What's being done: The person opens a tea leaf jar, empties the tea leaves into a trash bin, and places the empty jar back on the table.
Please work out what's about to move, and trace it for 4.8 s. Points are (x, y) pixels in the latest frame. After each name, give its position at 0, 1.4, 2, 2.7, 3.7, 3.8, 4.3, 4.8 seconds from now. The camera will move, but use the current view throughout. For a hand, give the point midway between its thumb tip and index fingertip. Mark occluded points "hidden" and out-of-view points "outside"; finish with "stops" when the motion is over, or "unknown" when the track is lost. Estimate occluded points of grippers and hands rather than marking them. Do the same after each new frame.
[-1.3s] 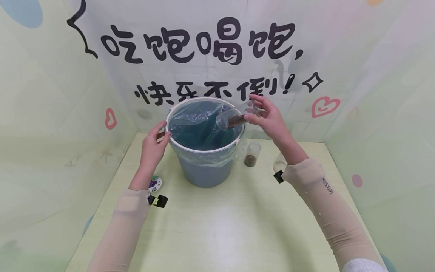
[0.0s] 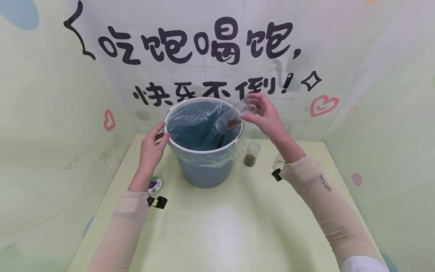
clear plastic tea jar: (237, 116) (231, 104) (232, 109) (235, 116) (230, 115) (234, 115) (238, 114) (235, 109)
right hand: (238, 106) (232, 96) (231, 100) (232, 105) (233, 103) (233, 104) (235, 103) (239, 104)

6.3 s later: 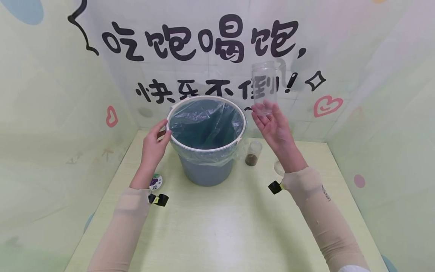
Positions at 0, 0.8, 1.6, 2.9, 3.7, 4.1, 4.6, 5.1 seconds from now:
clear plastic tea jar: (264, 89) (278, 97) (282, 114) (281, 140) (281, 152) (279, 156) stops
right hand: (262, 102) (265, 105) (265, 122) (270, 143) (273, 153) (272, 155) (266, 158) (270, 159)

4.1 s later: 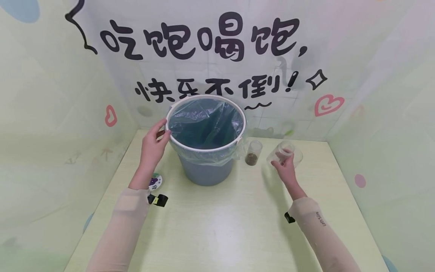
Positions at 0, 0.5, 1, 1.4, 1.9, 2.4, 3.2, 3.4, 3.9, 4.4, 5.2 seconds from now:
right hand: (272, 155) (266, 157) (270, 159) (270, 158) (269, 160) (271, 157) (270, 144) (270, 142) (264, 140) (258, 140) (251, 142)

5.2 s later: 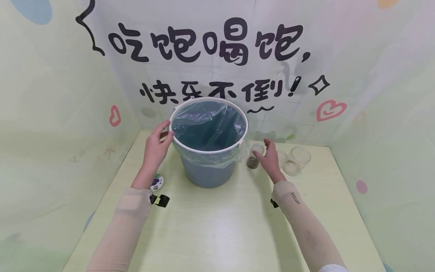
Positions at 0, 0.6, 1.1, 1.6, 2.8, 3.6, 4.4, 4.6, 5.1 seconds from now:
clear plastic tea jar: (254, 157) (254, 157) (254, 157) (254, 157) (258, 159) (264, 149) (260, 145) (255, 147) (244, 159)
translucent round jar lid: (258, 149) (257, 149) (257, 149) (258, 149) (261, 152) (268, 138) (262, 129) (257, 132) (240, 145)
right hand: (253, 145) (251, 147) (252, 149) (251, 152) (254, 155) (259, 143) (254, 136) (250, 139) (234, 149)

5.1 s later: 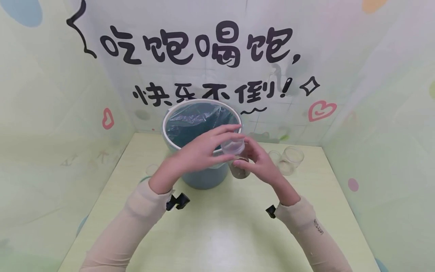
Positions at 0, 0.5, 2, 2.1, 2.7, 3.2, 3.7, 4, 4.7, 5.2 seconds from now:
clear plastic tea jar: (237, 159) (233, 160) (227, 152) (227, 152) (228, 152) (229, 151) (232, 153) (231, 154) (230, 153) (237, 155)
translucent round jar lid: (233, 146) (228, 148) (214, 140) (214, 141) (213, 142) (215, 142) (217, 144) (215, 145) (206, 139) (177, 134)
left hand: (234, 148) (229, 151) (216, 135) (217, 138) (213, 141) (215, 138) (214, 144) (215, 141) (201, 138) (175, 129)
right hand: (227, 150) (227, 157) (229, 155) (229, 155) (230, 155) (232, 155) (234, 157) (233, 158) (233, 158) (242, 158)

